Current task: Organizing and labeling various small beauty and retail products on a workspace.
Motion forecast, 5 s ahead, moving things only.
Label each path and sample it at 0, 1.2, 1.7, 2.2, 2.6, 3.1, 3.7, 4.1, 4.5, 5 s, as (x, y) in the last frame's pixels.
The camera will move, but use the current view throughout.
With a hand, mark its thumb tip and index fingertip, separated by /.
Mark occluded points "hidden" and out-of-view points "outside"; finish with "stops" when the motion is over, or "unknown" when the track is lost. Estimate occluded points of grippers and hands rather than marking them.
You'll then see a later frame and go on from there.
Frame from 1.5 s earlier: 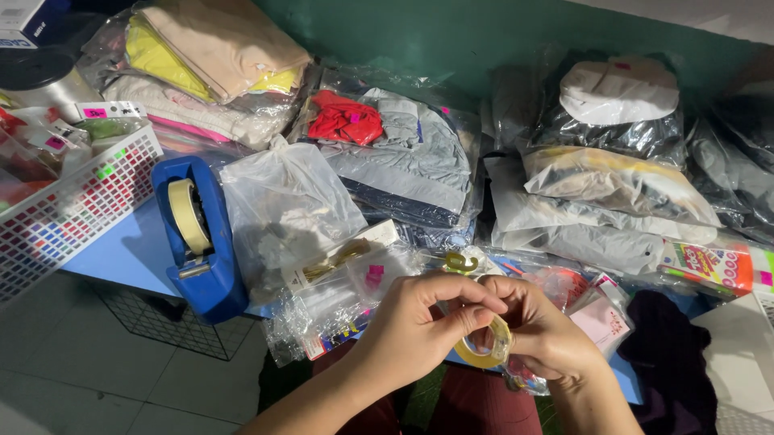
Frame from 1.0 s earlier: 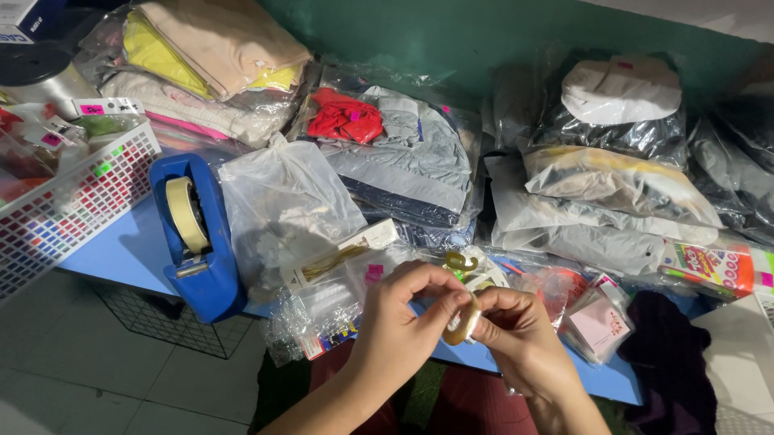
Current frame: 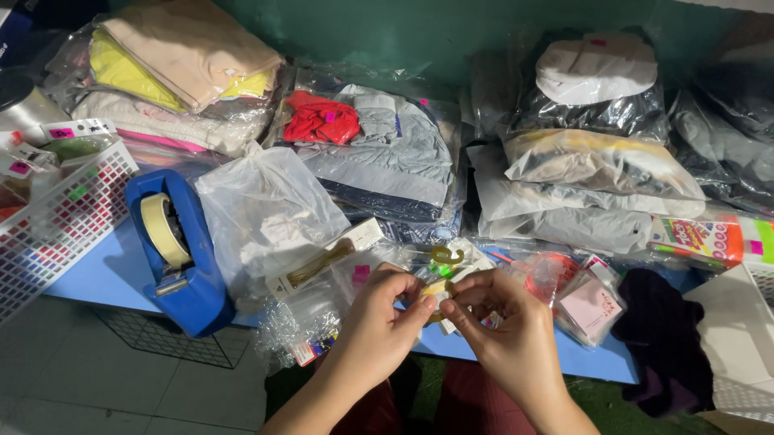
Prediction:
small yellow tape roll: (435, 296) (457, 294) (459, 295) (458, 295) (456, 297) (461, 279) (461, 312) (464, 319) (455, 319) (450, 329)
left hand: (433, 303)/(426, 305) (437, 316)/(449, 290) (451, 306)/(427, 252) (456, 317)/(453, 283) (455, 306)/(456, 303) (464, 325)/(463, 315) (444, 318)/(439, 312) (450, 326)/(444, 326) (440, 331)/(432, 330) (438, 343)/(431, 350)
right hand: (445, 308)/(457, 294) (461, 323)/(446, 305) (457, 327)/(448, 292) (467, 332)/(445, 298) (473, 331)/(455, 310) (480, 300)/(463, 300) (508, 312)/(478, 319) (502, 315)/(487, 343) (491, 338)/(479, 356) (515, 321)/(454, 310)

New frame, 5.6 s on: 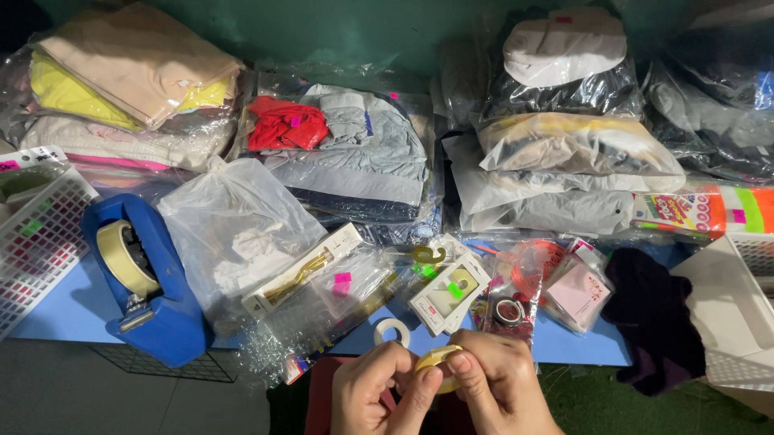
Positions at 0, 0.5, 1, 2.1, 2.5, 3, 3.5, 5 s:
small yellow tape roll: (440, 367) (427, 366) (433, 372) (439, 373) (421, 355) (417, 363) (411, 366) (423, 413)
left hand: (437, 376)/(416, 396) (417, 372)/(391, 395) (427, 379)/(411, 389) (435, 382)/(430, 374) (416, 365)/(401, 334) (427, 366)/(417, 338) (416, 373)/(405, 358) (420, 427)/(412, 410)
right hand: (448, 355)/(446, 381) (457, 367)/(451, 364) (475, 362)/(454, 373) (460, 367)/(455, 356) (455, 363)/(442, 346) (450, 360)/(438, 348) (426, 384)/(435, 351) (427, 412)/(427, 410)

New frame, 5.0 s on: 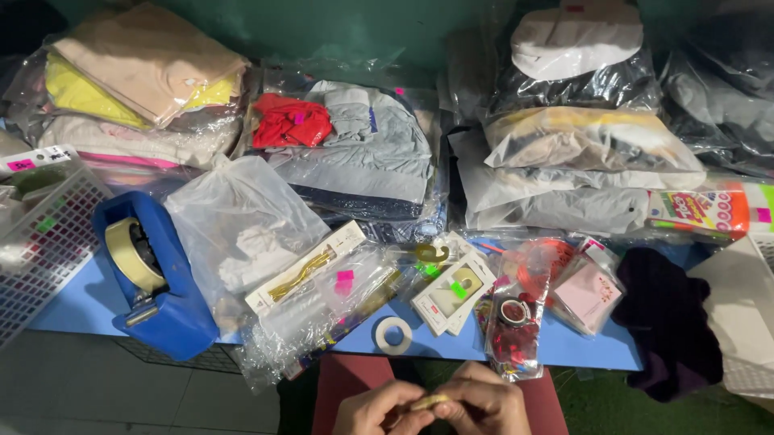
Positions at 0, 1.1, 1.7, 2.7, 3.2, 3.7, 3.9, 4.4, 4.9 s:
small yellow tape roll: (429, 402) (455, 283) (446, 294) stops
dark purple cloth: (665, 323) (665, 323) (665, 323) (665, 323) (655, 308) outside outside outside outside
white basket of flat packets: (740, 314) (740, 314) (740, 314) (740, 314) (740, 314) (740, 314) (740, 314) (740, 314) outside
left hand: (427, 415)/(419, 399) (391, 366)/(391, 344) (404, 361)/(404, 340) (538, 367)/(529, 309) (566, 365)/(587, 326) (569, 355)/(592, 324) (577, 359)/(598, 322) (579, 359)/(592, 325) (596, 353)/(614, 318)
right hand: (434, 402)/(434, 399) (476, 304)/(477, 289) (551, 333)/(554, 321) (625, 355)/(628, 347) (669, 329)/(672, 313) outside outside outside outside

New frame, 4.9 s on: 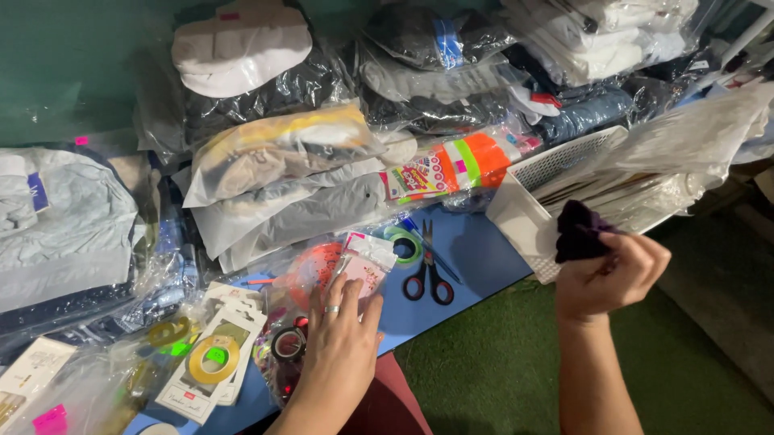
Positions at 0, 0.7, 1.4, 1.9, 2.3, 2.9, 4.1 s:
dark purple cloth: (583, 233) (491, 236) stops
green label roll: (403, 247) (407, 244) (402, 237) (426, 289) (422, 285) (438, 272) (387, 256)
blue ballpoint pen: (411, 226) (420, 234) (429, 352) (487, 307) (499, 322) (504, 309) (506, 366)
left hand: (381, 333)/(379, 298) (394, 254)/(398, 257) (385, 251)/(389, 243) (404, 274)/(410, 278) (400, 268)/(407, 271) (437, 290)/(418, 274) (411, 292)/(423, 260)
right hand: (599, 243)/(600, 234) (446, 262)/(457, 262) (400, 314)/(402, 303) (444, 288)/(454, 271) (451, 307)/(468, 280) (464, 283)/(477, 270) (472, 317)/(494, 312)

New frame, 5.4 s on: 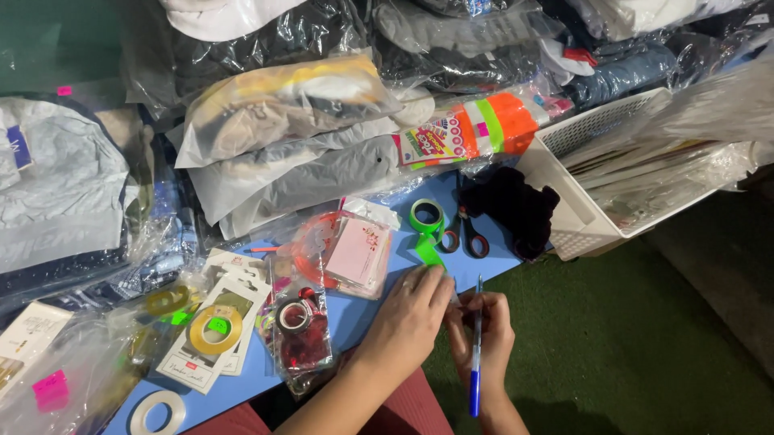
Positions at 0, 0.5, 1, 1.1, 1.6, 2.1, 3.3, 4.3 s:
blue ballpoint pen: (476, 348) (520, 284) (518, 256) (512, 258) (506, 264) (511, 264) (473, 219) (453, 213)
left hand: (436, 305)/(447, 275) (439, 323)/(446, 287) (436, 322)/(444, 288) (435, 320)/(443, 289) (432, 316)/(439, 290) (431, 317)/(440, 289) (440, 326)/(446, 287) (429, 264)/(423, 244)
right hand: (450, 313)/(471, 310) (488, 247)/(471, 253) (461, 242)/(464, 262) (455, 246)/(474, 273) (450, 255)/(463, 275) (454, 255)/(466, 275) (481, 244)/(501, 233) (447, 277)/(461, 265)

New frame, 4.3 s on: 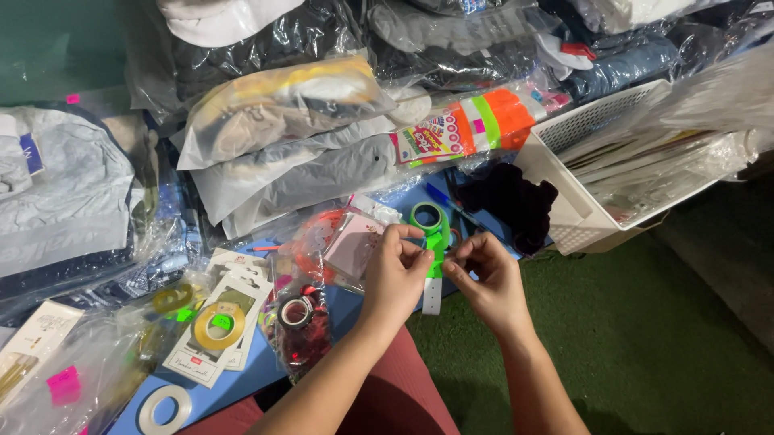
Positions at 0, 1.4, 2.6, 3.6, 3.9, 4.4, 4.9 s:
small white tape roll: (164, 411) (164, 411) (232, 418) (271, 407) (269, 406) (268, 397) (279, 403)
green label roll: (428, 222) (418, 222) (396, 232) stops
small green price sticker: hidden hidden (291, 398) (273, 388) (265, 390) (274, 387) (281, 396)
left hand: (428, 257)/(422, 238) (424, 257)/(412, 229) (217, 431)/(202, 407) (260, 420)/(258, 393) (254, 417)/(254, 394) (251, 416)/(243, 401) (252, 424)/(244, 410)
right hand: (446, 270)/(459, 258) (450, 282)/(449, 272) (306, 400)/(302, 394) (289, 396)/(286, 347) (288, 397)/(284, 351) (300, 389)/(295, 356) (308, 394)/(297, 364)

